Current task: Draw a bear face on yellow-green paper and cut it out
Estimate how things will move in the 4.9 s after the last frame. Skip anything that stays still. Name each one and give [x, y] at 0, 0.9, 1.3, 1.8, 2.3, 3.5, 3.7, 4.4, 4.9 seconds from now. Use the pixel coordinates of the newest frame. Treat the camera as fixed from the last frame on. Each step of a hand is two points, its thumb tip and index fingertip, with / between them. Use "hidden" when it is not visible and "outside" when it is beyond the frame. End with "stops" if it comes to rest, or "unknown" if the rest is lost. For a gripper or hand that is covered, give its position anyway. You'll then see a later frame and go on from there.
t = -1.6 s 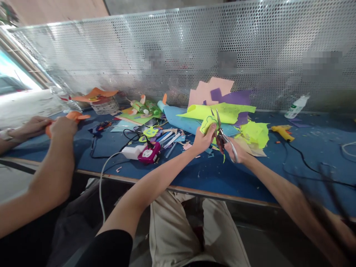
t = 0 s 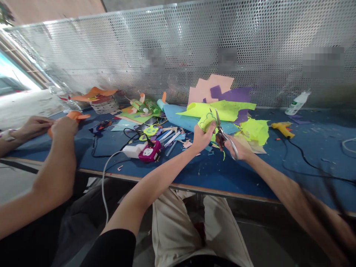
yellow-green paper with bear face drawing: [207, 123] [207, 123] [208, 123] [207, 122] [208, 123] [210, 124] [211, 125] [216, 128] [217, 129]

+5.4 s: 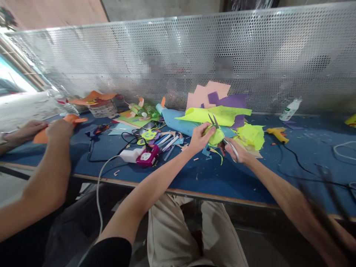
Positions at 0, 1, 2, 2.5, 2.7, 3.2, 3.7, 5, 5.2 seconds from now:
metal scissors: [222, 137] [223, 132] [239, 124] [220, 136] stops
yellow-green paper with bear face drawing: [215, 134] [212, 130] [215, 134] [206, 128] stops
left hand: [217, 128]/[212, 134] [214, 123]/[210, 123] [221, 132]/[217, 138] [212, 122]/[212, 130] [213, 124]/[213, 132] [215, 126]/[213, 135] [216, 126]/[213, 135] [214, 124]/[211, 135] [214, 126]/[209, 136]
right hand: [224, 145]/[223, 149] [221, 138]/[222, 143] [226, 129]/[227, 134] [214, 142]/[218, 145] [215, 142]/[218, 146] [218, 141]/[218, 147] [218, 141]/[219, 148] [216, 141]/[220, 147] [219, 143]/[220, 149]

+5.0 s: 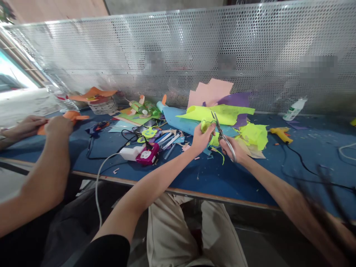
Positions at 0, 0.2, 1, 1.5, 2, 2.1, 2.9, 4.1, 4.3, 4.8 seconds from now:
yellow-green paper with bear face drawing: [208, 129] [208, 129] [214, 123] [207, 121] [208, 121] [208, 120] [209, 120] [212, 122] stops
left hand: [217, 123]/[213, 134] [216, 124]/[211, 135] [222, 131]/[214, 135] [216, 124]/[209, 137] [218, 124]/[212, 138] [218, 124]/[212, 138] [214, 125]/[210, 136] stops
right hand: [218, 141]/[222, 146] [221, 142]/[222, 148] [225, 135]/[224, 145] [213, 142]/[219, 147] [219, 140]/[218, 149] [220, 140]/[218, 150] stops

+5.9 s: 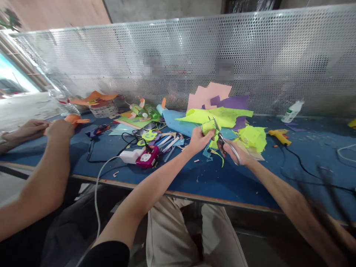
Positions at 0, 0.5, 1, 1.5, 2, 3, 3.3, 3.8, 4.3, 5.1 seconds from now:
yellow-green paper with bear face drawing: [210, 130] [210, 130] [211, 131] [212, 132] [213, 133] [215, 134] [219, 134] [219, 134] [219, 136] [214, 135]
left hand: [215, 130]/[212, 139] [215, 130]/[212, 139] [215, 128]/[208, 136] [215, 129]/[209, 135] [216, 129]/[209, 135] [214, 127]/[207, 135] [218, 130]/[209, 139] [217, 129]/[207, 137] [218, 129]/[208, 136] [217, 126]/[213, 128]

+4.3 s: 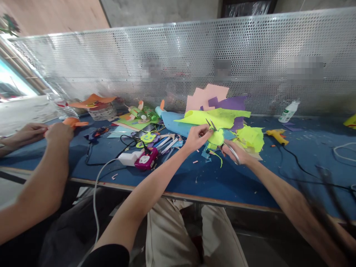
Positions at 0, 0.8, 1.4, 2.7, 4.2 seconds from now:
metal scissors: [221, 141] [221, 139] [222, 139] [225, 134] [219, 137]
yellow-green paper with bear face drawing: [216, 137] [212, 136] [213, 136] [217, 131] [208, 131]
left hand: [215, 130]/[206, 137] [215, 127]/[211, 129] [218, 130]/[214, 132] [221, 143]/[217, 137] [213, 125]/[210, 134]
right hand: [219, 148]/[223, 151] [220, 144]/[223, 150] [222, 144]/[220, 151] [220, 137]/[222, 149] [215, 143]/[222, 146]

